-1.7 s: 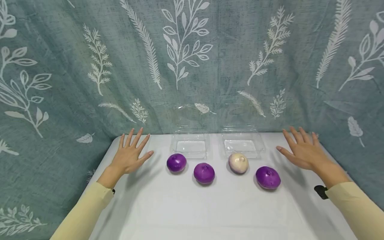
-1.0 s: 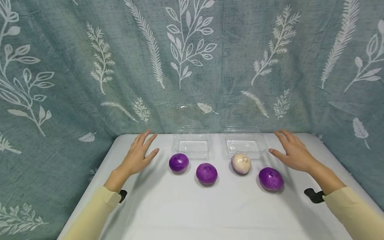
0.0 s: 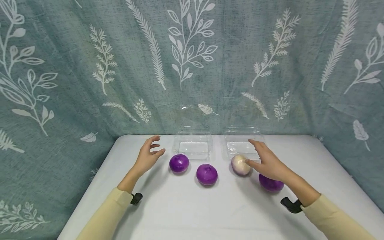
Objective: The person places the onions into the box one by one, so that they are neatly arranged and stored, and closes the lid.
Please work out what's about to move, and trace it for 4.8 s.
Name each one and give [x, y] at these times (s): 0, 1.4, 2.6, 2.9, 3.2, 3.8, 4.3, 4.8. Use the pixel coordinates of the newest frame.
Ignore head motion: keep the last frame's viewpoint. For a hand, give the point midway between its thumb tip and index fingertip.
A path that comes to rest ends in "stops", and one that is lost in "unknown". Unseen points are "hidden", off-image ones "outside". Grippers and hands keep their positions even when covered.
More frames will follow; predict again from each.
purple onion: [207, 175] [207, 175] [205, 174] [203, 165] [199, 153] [195, 145] [190, 144] [188, 144]
left hand: [168, 142] [178, 144] stops
right hand: [250, 149] [215, 164] [207, 168] [205, 160] [202, 149] [198, 140] [193, 139] [190, 139]

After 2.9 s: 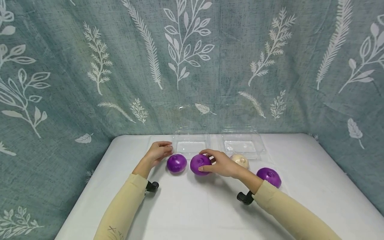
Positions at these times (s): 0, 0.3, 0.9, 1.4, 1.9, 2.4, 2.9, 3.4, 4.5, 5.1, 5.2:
purple onion: [201, 165] [197, 153] [192, 144] [187, 143] [185, 144] stops
right hand: [203, 160] [200, 148] [195, 140] [191, 138] [188, 139] [187, 139] [190, 139] [197, 145] [187, 161] [181, 158] [180, 158]

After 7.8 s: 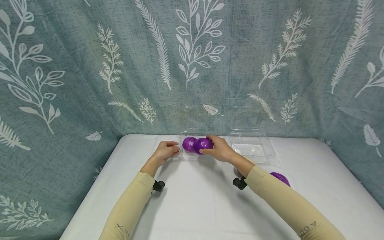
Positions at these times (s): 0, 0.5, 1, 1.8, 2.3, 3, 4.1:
right hand: [207, 143] [208, 141] [210, 141] [209, 143] [211, 139] [217, 125] [217, 120]

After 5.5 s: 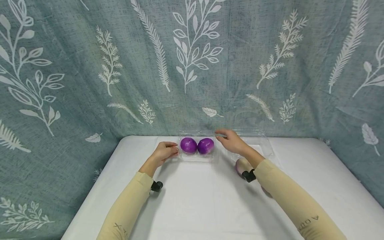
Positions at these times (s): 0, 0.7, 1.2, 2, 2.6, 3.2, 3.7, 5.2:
right hand: [219, 133] [218, 139] [219, 143] [219, 146] [219, 147] stops

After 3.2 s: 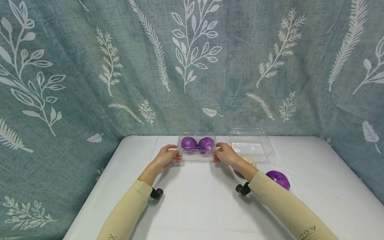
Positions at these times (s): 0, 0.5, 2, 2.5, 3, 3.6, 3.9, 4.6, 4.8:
left hand: [183, 148] [183, 148] [183, 148] [182, 148] [178, 145] [185, 144] [193, 144] [214, 144] [219, 144]
right hand: [218, 147] [218, 146] [218, 148] [219, 147] [226, 147] [239, 151] [250, 154] [272, 161] [276, 163]

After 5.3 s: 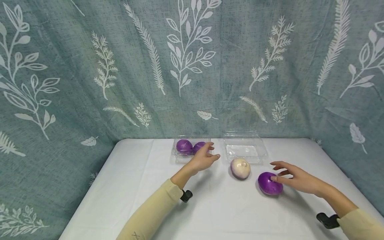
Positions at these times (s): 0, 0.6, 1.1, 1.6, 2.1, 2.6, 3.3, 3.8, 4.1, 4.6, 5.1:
purple onion: [270, 183] [270, 183] [269, 182] [270, 183] [270, 183] [269, 183] [268, 180] [266, 176] [263, 172] [258, 162] [255, 154]
left hand: [221, 148] [225, 149] [227, 151] stops
right hand: [273, 169] [273, 175] [270, 178] [270, 179] [269, 178] [270, 178] [268, 176] [266, 173] [262, 169] [258, 159] [255, 152]

